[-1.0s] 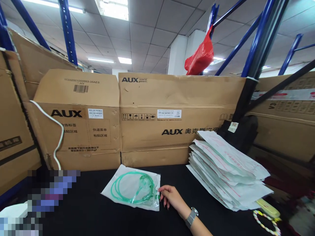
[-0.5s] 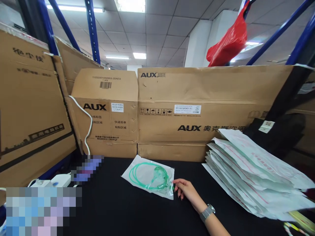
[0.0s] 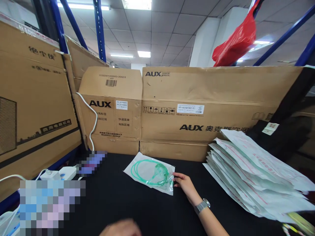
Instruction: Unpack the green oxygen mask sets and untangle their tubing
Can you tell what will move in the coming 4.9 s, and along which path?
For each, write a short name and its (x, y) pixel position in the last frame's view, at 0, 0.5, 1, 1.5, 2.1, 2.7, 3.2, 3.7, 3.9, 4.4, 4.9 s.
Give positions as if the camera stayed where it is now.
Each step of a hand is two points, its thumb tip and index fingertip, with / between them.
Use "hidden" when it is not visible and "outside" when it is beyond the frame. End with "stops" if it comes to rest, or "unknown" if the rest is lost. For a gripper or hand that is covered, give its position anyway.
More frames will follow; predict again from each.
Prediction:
white and clear pouch: (151, 173) (151, 174) (152, 177) (152, 177) (154, 178) (164, 179) (143, 172) (138, 186) (128, 184) (111, 176) (111, 175)
green oxygen mask with tubing: (152, 172) (153, 174) (154, 178) (154, 177) (157, 177) (172, 179) (194, 173) (185, 178) (183, 179) (181, 178) (164, 182)
left hand: (137, 205)/(138, 196) (142, 177)/(142, 169) (147, 184)/(144, 173) (150, 188)/(146, 173) (153, 190)/(149, 175) (159, 196)/(151, 180) (143, 180)/(136, 169) (147, 193)/(146, 172) (145, 192)/(138, 172) (129, 171)/(118, 163) (154, 194)/(150, 171)
right hand: (174, 177)/(171, 174) (171, 175)/(168, 175) (170, 174)/(168, 171) (166, 178)/(168, 169) (170, 173)/(169, 175) (186, 170)/(186, 170) (206, 171)/(210, 173) (194, 175)/(197, 174) (192, 176)/(195, 174) (190, 175)/(192, 174) (174, 175)/(171, 173)

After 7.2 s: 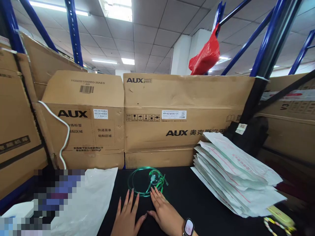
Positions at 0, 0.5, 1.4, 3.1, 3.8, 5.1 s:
white and clear pouch: (240, 157) (240, 157) (205, 132) (149, 209) (135, 185) (81, 200)
green oxygen mask with tubing: hidden hidden (206, 141) (151, 208) (164, 179) (153, 190)
right hand: (150, 213)/(148, 194) (225, 169)/(229, 159) (228, 160)/(228, 155) (168, 190)/(163, 190) (179, 174)/(177, 172) (170, 181)/(169, 178)

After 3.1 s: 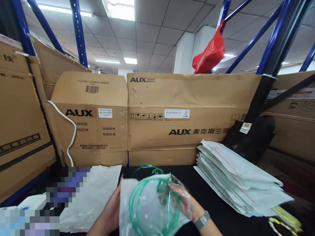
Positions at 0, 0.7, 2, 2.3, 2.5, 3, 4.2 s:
white and clear pouch: (153, 205) (139, 182) (89, 194) stops
green oxygen mask with tubing: (154, 205) (167, 177) (156, 188) stops
white and clear pouch: (239, 164) (239, 164) (239, 164) (239, 164) (239, 164) (239, 164) (163, 190)
left hand: (125, 178)/(144, 193) (119, 175)/(120, 173) (134, 197)/(133, 184) (136, 206)/(136, 189) (136, 207)/(136, 189) (136, 207)/(135, 190) (122, 182)/(136, 182)
right hand: (171, 187)/(166, 187) (182, 173)/(179, 171) (172, 179)/(171, 176) (178, 177)/(176, 173) (198, 174)/(200, 165) (244, 180)/(261, 180) (184, 183)/(180, 174)

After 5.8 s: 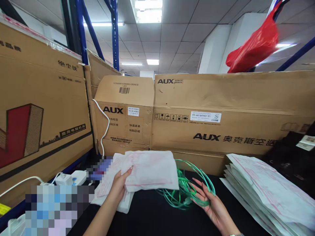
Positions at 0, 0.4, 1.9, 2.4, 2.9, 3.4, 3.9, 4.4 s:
white and clear pouch: (150, 170) (124, 158) (119, 182) (116, 182) (119, 184) (120, 183) stops
green oxygen mask with tubing: (194, 182) (190, 186) (190, 188) (191, 188) (191, 188) (190, 189) (186, 184) (172, 186)
left hand: (134, 169)/(133, 165) (113, 168)/(113, 163) unknown
right hand: (199, 185)/(195, 179) (195, 191)/(193, 186) (193, 191)/(192, 188) (194, 191)/(192, 188) (193, 191)/(192, 188) (193, 191)/(192, 188) (193, 185)/(199, 180) (203, 186)/(203, 177)

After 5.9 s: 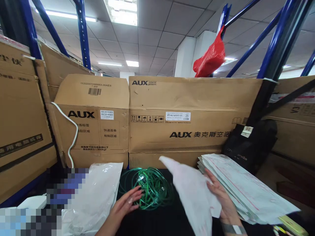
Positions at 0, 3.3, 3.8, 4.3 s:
white and clear pouch: (193, 195) (88, 197) stops
right hand: (206, 182)/(204, 169) (176, 188)/(174, 185) (175, 187)/(174, 185) (180, 179)/(178, 177)

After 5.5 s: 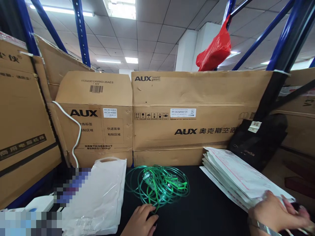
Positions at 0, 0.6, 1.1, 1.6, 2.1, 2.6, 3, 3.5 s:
pouch with green mask inside: (246, 175) (243, 180) (165, 179) (165, 180) (165, 180) (166, 180) (161, 192) (167, 200)
left hand: (151, 222)/(159, 216) (151, 221)/(159, 215) (153, 218)/(155, 205) unknown
right hand: (263, 183)/(298, 198) (231, 180)/(232, 173) (150, 209)/(150, 209) (143, 219)/(139, 208) (142, 221)/(139, 211) (141, 220)/(136, 205) (184, 173)/(181, 167) (184, 175)/(183, 183)

